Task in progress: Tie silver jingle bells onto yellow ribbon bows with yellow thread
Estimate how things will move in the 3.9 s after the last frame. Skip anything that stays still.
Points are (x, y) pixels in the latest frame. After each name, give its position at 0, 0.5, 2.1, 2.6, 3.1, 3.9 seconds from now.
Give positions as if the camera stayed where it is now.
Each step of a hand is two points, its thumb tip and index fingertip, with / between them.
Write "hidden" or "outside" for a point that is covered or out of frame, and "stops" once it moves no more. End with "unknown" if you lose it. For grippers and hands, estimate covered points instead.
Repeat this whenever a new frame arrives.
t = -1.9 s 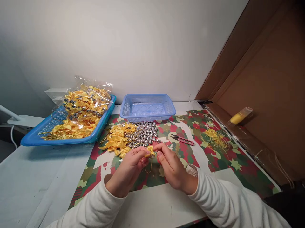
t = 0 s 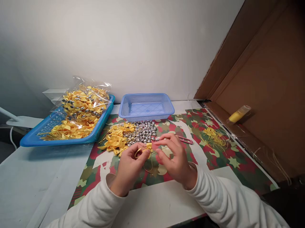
yellow ribbon bow with silver bell: (149, 148) (153, 148) (150, 148) (153, 153) (155, 147) (158, 150)
needle with yellow thread: (150, 162) (152, 156) hidden hidden hidden (163, 157)
left hand: (151, 150)/(148, 155) (151, 152)/(151, 158) (151, 149)/(146, 155) (153, 154)/(148, 159) (156, 149)/(150, 154) (158, 154)/(154, 153)

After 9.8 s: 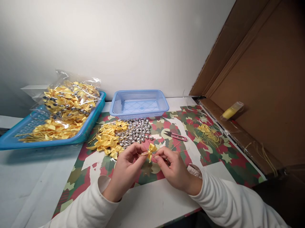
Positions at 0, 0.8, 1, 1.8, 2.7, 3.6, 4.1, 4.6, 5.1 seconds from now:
left hand: (147, 152)/(146, 154) (146, 151)/(145, 157) (146, 151)/(145, 158) (148, 152)/(147, 158) (152, 157)/(150, 162) (151, 152)/(149, 158) stops

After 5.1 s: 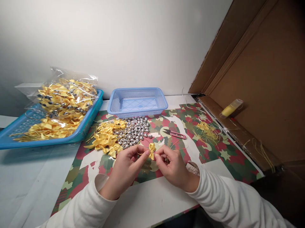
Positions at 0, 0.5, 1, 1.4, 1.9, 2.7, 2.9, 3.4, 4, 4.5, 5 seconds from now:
left hand: (150, 152)/(150, 157) (150, 151)/(149, 157) (150, 150)/(148, 156) (150, 151)/(149, 157) (150, 151)/(148, 158) (150, 151)/(148, 158) (151, 152)/(149, 159) (148, 151)/(148, 153) (153, 152)/(146, 149) (152, 153)/(146, 152) (149, 154)/(147, 153)
right hand: (156, 157)/(158, 162) (156, 157)/(159, 161) (157, 156)/(159, 161) (156, 157)/(158, 162) (156, 156)/(158, 161) (156, 157)/(159, 161) (156, 156)/(158, 161) (156, 155)/(155, 160) (155, 155)/(155, 161) (155, 155)/(154, 162) (155, 156)/(151, 159)

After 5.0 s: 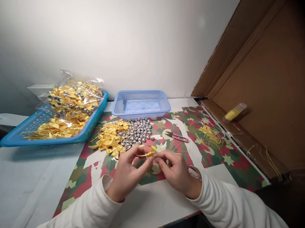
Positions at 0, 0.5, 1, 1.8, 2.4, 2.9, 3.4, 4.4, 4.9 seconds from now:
yellow ribbon bow with silver bell: (152, 152) (155, 153) (156, 154) (156, 153) (152, 152) (153, 153) (153, 155) (160, 151) (160, 151)
needle with yellow thread: (155, 158) (156, 158) (155, 158) (157, 154) (197, 135) (237, 108) (234, 99) (221, 42) (175, 115)
left hand: (151, 156)/(149, 155) (155, 154)/(152, 157) (155, 155)/(152, 161) (153, 157)/(152, 163) (149, 154)/(147, 159) (148, 156)/(146, 161) (147, 159)/(147, 164) (190, 142)/(185, 110) (145, 91)/(150, 98)
right hand: (157, 158)/(154, 162) (157, 157)/(156, 164) (158, 157)/(158, 163) (158, 154)/(155, 158) (223, 121)/(224, 124) outside outside outside (184, 116)/(183, 119)

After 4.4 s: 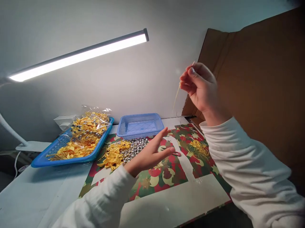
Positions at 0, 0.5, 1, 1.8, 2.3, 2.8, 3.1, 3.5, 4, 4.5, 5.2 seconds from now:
needle with yellow thread: (177, 95) (162, 133) (160, 137) (158, 147) (165, 141) (170, 145) (172, 144) (171, 146) (175, 134) (180, 133) (180, 128)
left hand: (172, 150)/(169, 129) (142, 119)/(145, 123) (159, 137)/(160, 141) (158, 146)/(159, 150) (156, 144)/(159, 145) (160, 154)/(161, 159) (159, 146)/(161, 145) (170, 152)/(171, 154) (154, 161)/(153, 164) (148, 166)/(149, 165) (155, 159)/(153, 165)
right hand: (185, 66)/(187, 71) (168, 133)/(169, 135) (157, 125)/(156, 125) (157, 146)/(157, 148) (173, 137)/(175, 140) (175, 138)/(178, 141) (174, 139)/(176, 141) (174, 138)/(176, 140) (180, 128)/(182, 131) (188, 127)/(189, 130) (182, 131)/(182, 134)

